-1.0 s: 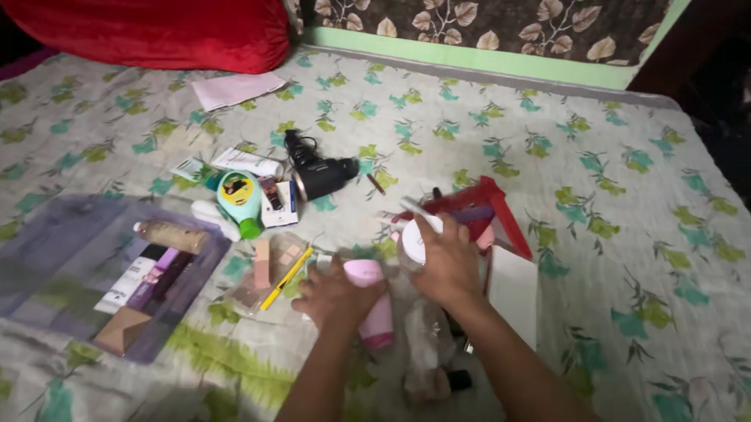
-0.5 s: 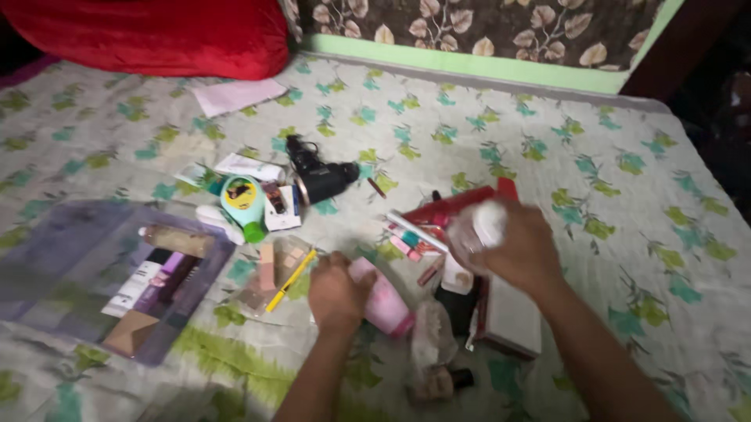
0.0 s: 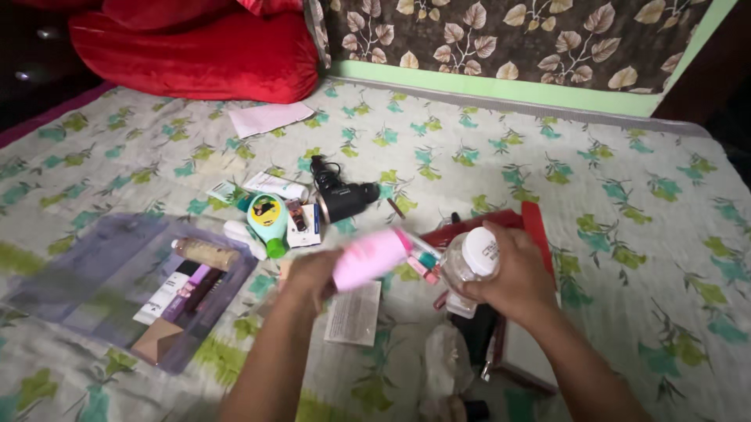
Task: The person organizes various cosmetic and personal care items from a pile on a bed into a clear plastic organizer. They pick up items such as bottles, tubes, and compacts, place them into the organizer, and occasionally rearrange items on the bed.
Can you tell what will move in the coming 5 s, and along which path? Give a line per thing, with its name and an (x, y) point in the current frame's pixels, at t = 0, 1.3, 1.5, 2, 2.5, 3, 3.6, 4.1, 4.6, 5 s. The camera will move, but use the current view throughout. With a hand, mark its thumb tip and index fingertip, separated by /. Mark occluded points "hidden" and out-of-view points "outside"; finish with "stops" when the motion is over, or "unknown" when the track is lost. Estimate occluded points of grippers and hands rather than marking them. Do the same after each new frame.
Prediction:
pink lotion bottle: (371, 258) (354, 217) stops
clear jar with white lid: (469, 263) (451, 260) (397, 231) (261, 202) (268, 200) stops
white tube with teal cap: (420, 254) (420, 254) (420, 254) (420, 254) (420, 254) (416, 261) (308, 222) (312, 239) stops
small pink lip balm tube: (421, 270) (421, 270) (421, 270) (421, 270) (421, 270) (421, 270) (421, 270) (421, 270) (412, 275) (393, 264)
clear eyeshadow palette: (294, 294) (294, 294) (294, 294) (294, 294) (294, 294) (294, 294) hidden hidden (300, 290) (309, 288)
peach rectangular makeup stick: (283, 288) (283, 288) (283, 288) (283, 288) (283, 288) (283, 288) hidden hidden (295, 283) (301, 282)
left hand: (344, 246)/(347, 253) (449, 237)/(441, 245) (385, 207)/(404, 218) (246, 177)/(248, 202) (274, 195)/(232, 195) (411, 271)/(409, 251) (311, 234)/(308, 230) (301, 259)/(286, 248) (311, 326)/(270, 298) (326, 309)/(310, 276)
right hand: (467, 291)/(488, 227) (445, 282)/(465, 214) (452, 269)/(476, 206) (447, 267)/(465, 216) (462, 281)/(456, 262) (466, 278)/(466, 264) (460, 279)/(458, 268) (431, 302)/(417, 283) (414, 311)/(413, 289) (394, 303)/(391, 282)

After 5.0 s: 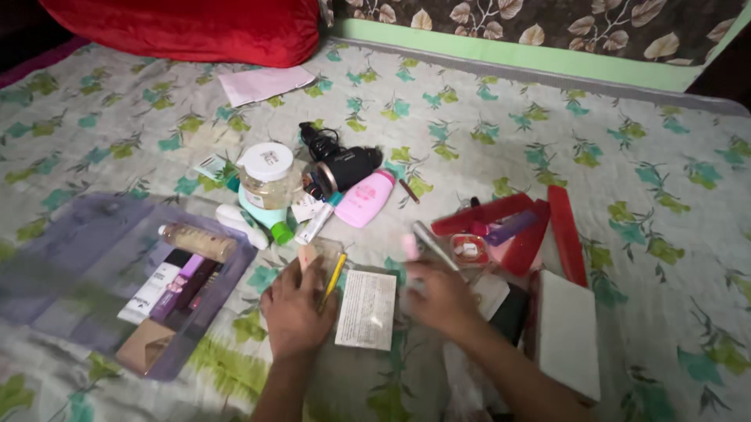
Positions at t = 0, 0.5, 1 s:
small pink lip balm tube: (411, 250) (335, 303) (335, 303)
clear eyeshadow palette: (317, 272) (307, 298) (307, 292)
yellow eyeliner pencil: (332, 281) (326, 296) (328, 287)
peach rectangular makeup stick: (307, 265) (288, 290) (284, 295)
left hand: (336, 296)/(318, 260) (331, 313)/(301, 283) (352, 327)/(324, 293)
right hand: (409, 291)/(406, 268) (394, 304)/(388, 274) (454, 298)/(443, 270)

